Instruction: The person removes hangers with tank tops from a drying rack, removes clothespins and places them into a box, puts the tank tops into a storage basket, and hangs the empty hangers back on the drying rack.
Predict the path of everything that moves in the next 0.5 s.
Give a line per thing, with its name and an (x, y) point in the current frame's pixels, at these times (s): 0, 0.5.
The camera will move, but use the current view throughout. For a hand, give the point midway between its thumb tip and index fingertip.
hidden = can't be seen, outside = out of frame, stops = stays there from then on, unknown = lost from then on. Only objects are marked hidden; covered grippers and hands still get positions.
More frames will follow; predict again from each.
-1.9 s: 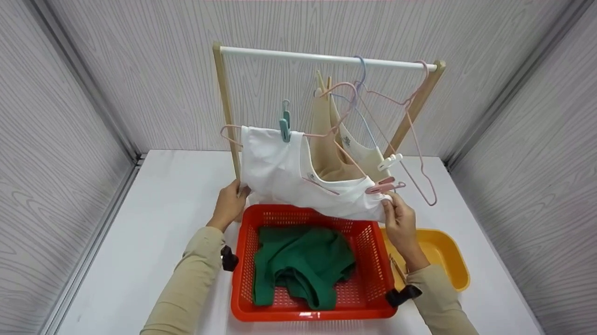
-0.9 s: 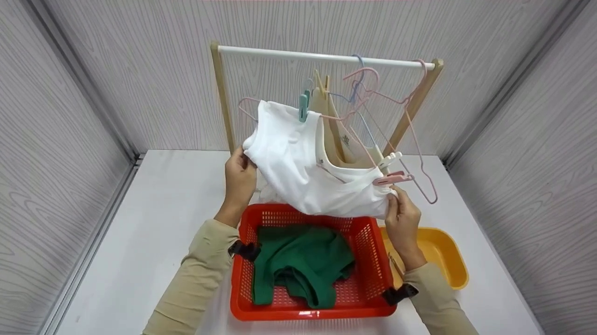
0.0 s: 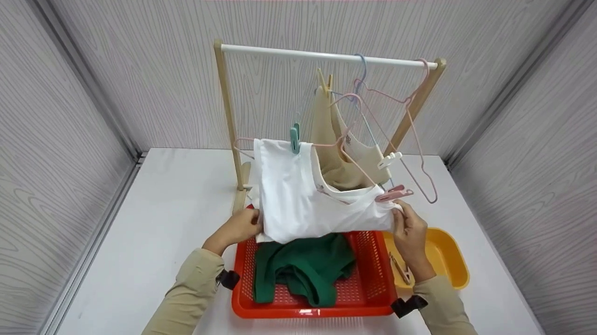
teal clothespin: (295, 138) (307, 131)

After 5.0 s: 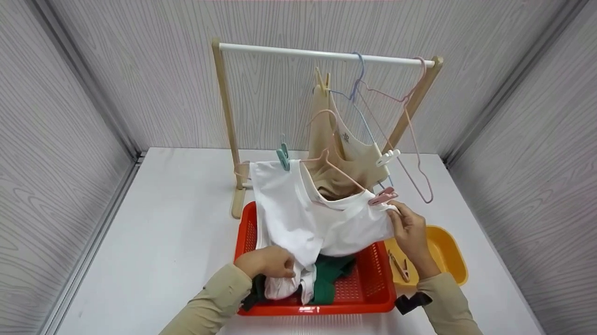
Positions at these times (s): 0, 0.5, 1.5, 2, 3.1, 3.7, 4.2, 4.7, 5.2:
white tank top: (306, 223) (306, 225) (305, 228) (303, 233) (301, 242) stops
pink wire hanger: (323, 167) (323, 168) (322, 172) (318, 179) (313, 194) (316, 197) stops
pink clothespin: (383, 196) (383, 196) (384, 199) (382, 203) (377, 209) (380, 209) (383, 214) stops
teal clothespin: (284, 156) (283, 158) (282, 164) (277, 171) (265, 191) (267, 193) stops
left hand: (287, 269) (285, 242) (257, 199) (249, 191) (250, 200) (251, 199) (254, 202) stops
right hand: (383, 203) (384, 203) (384, 205) (382, 208) (376, 213) (377, 210) stops

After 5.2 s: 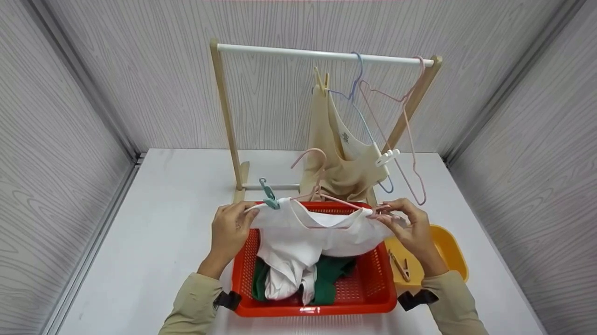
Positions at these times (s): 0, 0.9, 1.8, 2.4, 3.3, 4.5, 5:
pink clothespin: (382, 213) (393, 210) (410, 217) (419, 228) (420, 241) (412, 267) (413, 269)
right hand: (376, 208) (391, 203) (406, 207) (414, 219) (410, 237) (410, 263) (412, 261)

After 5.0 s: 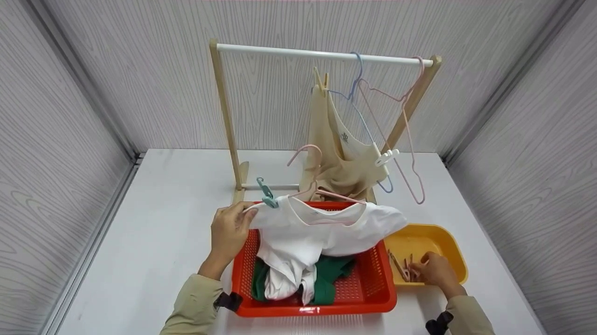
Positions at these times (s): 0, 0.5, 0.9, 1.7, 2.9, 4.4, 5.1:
white tank top: (306, 239) (306, 240) (306, 239) (306, 238) (302, 242) (297, 250) (297, 249)
right hand: (412, 261) (405, 253) (400, 248) (373, 236) (309, 214) (268, 193) (268, 201)

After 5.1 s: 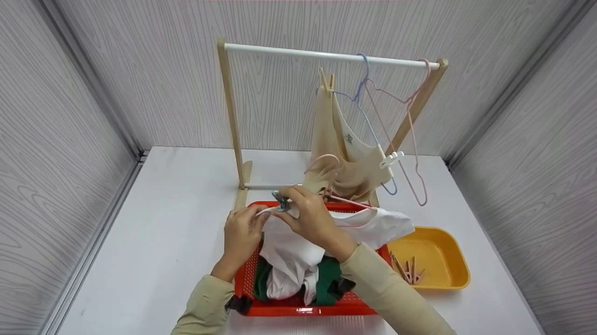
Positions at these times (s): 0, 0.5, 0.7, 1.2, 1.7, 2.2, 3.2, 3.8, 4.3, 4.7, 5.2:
white tank top: (300, 249) (300, 250) (300, 250) (300, 248) (303, 244) (306, 241) stops
teal clothespin: (283, 201) (284, 206) (283, 207) (287, 202) (303, 206) (318, 213) (352, 224) (369, 228) (386, 232) (398, 232) (408, 235)
right hand: (272, 200) (273, 205) (273, 205) (280, 204) (293, 207) (308, 212) (343, 224) (359, 228) (376, 230) (387, 231) (398, 233)

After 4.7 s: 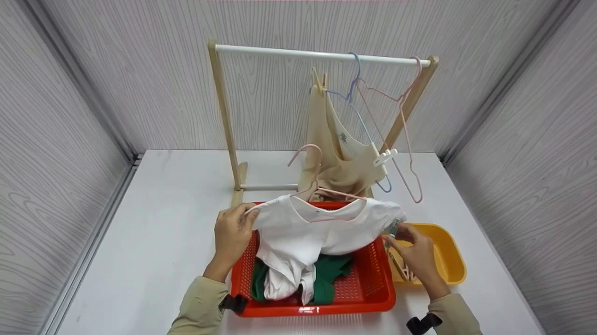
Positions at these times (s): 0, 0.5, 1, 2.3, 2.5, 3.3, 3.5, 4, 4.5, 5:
teal clothespin: (394, 229) (404, 231) (416, 238) (428, 267) (426, 268) stops
right hand: (383, 229) (394, 230) (407, 236) (425, 263) (423, 263) (421, 250) (419, 246) (413, 235) (410, 225) (403, 216)

